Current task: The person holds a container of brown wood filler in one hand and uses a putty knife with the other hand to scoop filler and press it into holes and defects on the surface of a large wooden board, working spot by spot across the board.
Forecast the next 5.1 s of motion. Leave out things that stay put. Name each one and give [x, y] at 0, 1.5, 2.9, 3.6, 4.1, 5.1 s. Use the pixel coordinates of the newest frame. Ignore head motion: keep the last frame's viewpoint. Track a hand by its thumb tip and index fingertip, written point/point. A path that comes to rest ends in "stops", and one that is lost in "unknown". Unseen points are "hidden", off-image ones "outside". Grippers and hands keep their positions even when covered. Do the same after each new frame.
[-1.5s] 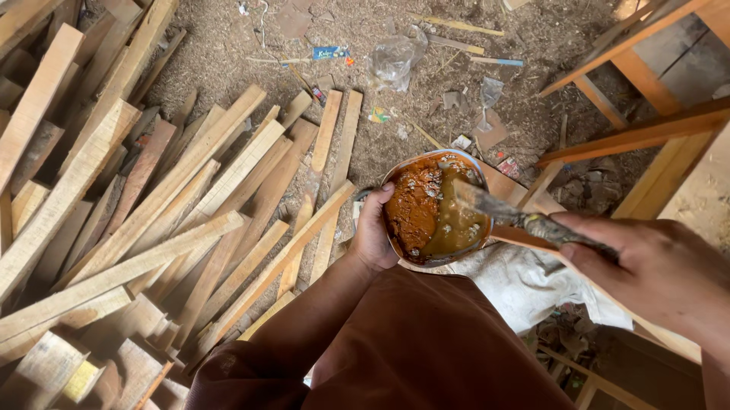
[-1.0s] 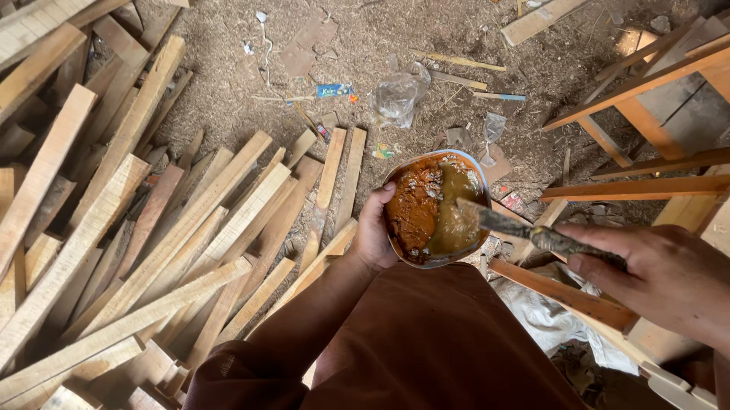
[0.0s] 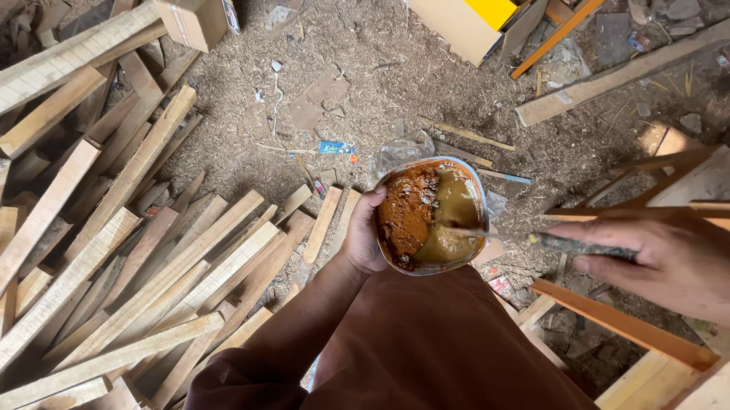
plastic container of brown wood filler: [431, 216] outside outside outside outside outside
putty knife with dark handle: [536, 238] [514, 23] outside outside outside outside
left hand: [381, 187]/[417, 178] outside outside outside outside outside
right hand: [572, 262]/[541, 223] [557, 16]/[540, 31] outside outside outside outside

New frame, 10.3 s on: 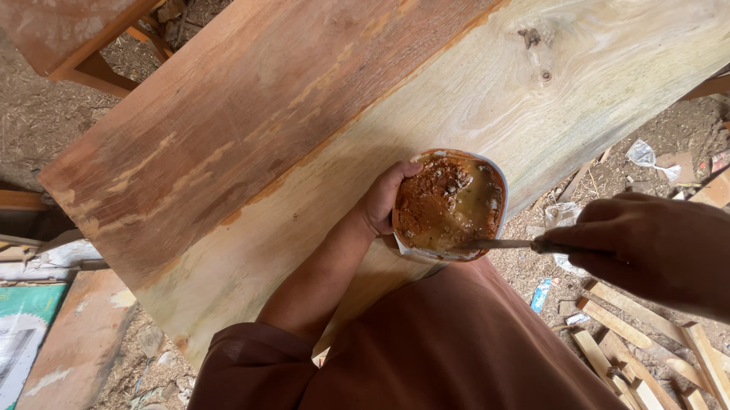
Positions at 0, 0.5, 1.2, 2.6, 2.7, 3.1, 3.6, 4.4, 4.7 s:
putty knife with dark handle: [538, 245] [544, 227] [547, 235] [547, 221] [550, 223] [569, 231] [594, 233] [598, 228] [605, 227]
right hand: [576, 258]/[541, 235] [572, 246]/[546, 220] [578, 252]/[549, 231] [578, 240]/[560, 221] [582, 239]/[562, 214] [609, 257]/[582, 227] [634, 257]/[609, 229] [638, 231]/[619, 222] [646, 229]/[627, 222]

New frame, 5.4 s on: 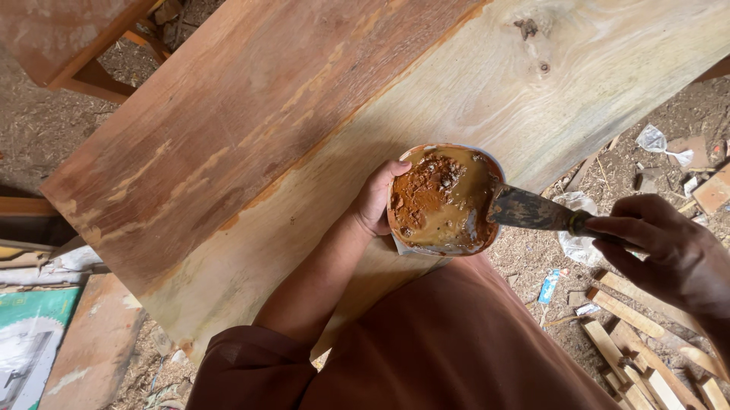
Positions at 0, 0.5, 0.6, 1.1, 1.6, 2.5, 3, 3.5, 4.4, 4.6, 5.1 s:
putty knife with dark handle: [576, 222] [594, 245] [578, 242] [544, 223] [542, 230] [559, 189] [571, 77] [571, 78] [570, 102] [547, 114] [566, 110]
right hand: [592, 244]/[593, 223] [633, 262]/[611, 232] [619, 259]/[597, 233] [572, 238]/[547, 215] [568, 242]/[544, 223] [584, 193]/[552, 207] [578, 61]/[558, 50] [580, 64]/[559, 55] [567, 96]/[555, 80] [542, 131]/[537, 106] [542, 119]/[538, 81]

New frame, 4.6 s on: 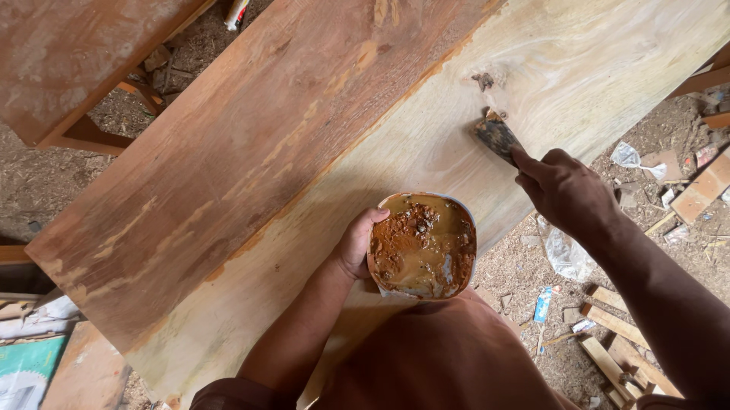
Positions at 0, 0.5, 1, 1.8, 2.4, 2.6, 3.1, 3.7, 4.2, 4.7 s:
putty knife with dark handle: [520, 159] [537, 155] [578, 125] [572, 167] [561, 145] [555, 157] [560, 148] [575, 121] [563, 166] [547, 128]
left hand: [385, 208]/[418, 211] [388, 205]/[420, 208] [396, 201]/[432, 206] [394, 202]/[429, 208] [398, 200]/[435, 206] [400, 201]/[436, 207] stops
right hand: [517, 176]/[510, 152] [515, 165]/[509, 129] [546, 137]/[536, 102] [537, 169]/[525, 139] [529, 137]/[527, 116] [521, 154]/[521, 142] [520, 146]/[516, 127] [534, 120]/[520, 95] [524, 166]/[507, 144] [510, 121]/[501, 80]

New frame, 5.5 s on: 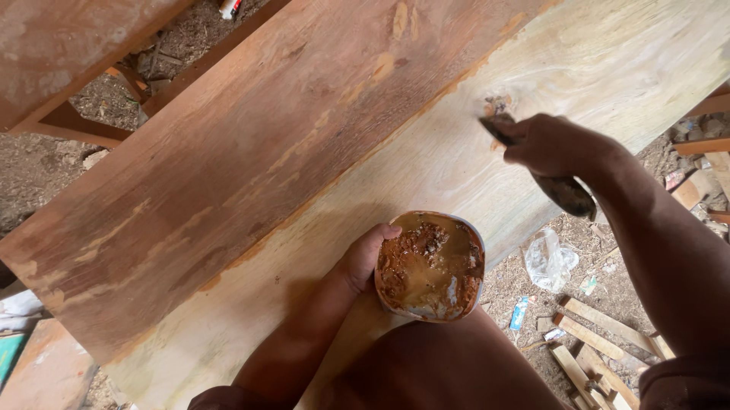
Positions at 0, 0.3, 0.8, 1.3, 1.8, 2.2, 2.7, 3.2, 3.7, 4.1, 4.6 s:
putty knife with dark handle: [535, 163] [553, 151] [549, 147] [550, 168] [557, 132] [547, 142] [537, 139] [539, 142] [537, 162] [535, 160] [538, 147]
left hand: [401, 221]/[431, 227] [402, 218]/[432, 224] [405, 218]/[434, 224] [405, 217]/[436, 221] [405, 218]/[436, 223] [402, 221]/[431, 228] [402, 222]/[433, 226] [407, 217]/[439, 222] [410, 215]/[442, 222] [410, 214]/[443, 218] [407, 216]/[438, 222]
right hand: [500, 159]/[492, 132] [520, 145]/[508, 111] [511, 137]/[503, 106] [512, 163]/[500, 143] [517, 132]/[507, 106] [516, 143]/[506, 104] [504, 134]/[497, 114] [502, 141]/[484, 117] [493, 154]/[482, 134] [493, 152]/[473, 126] [494, 147]/[476, 126]

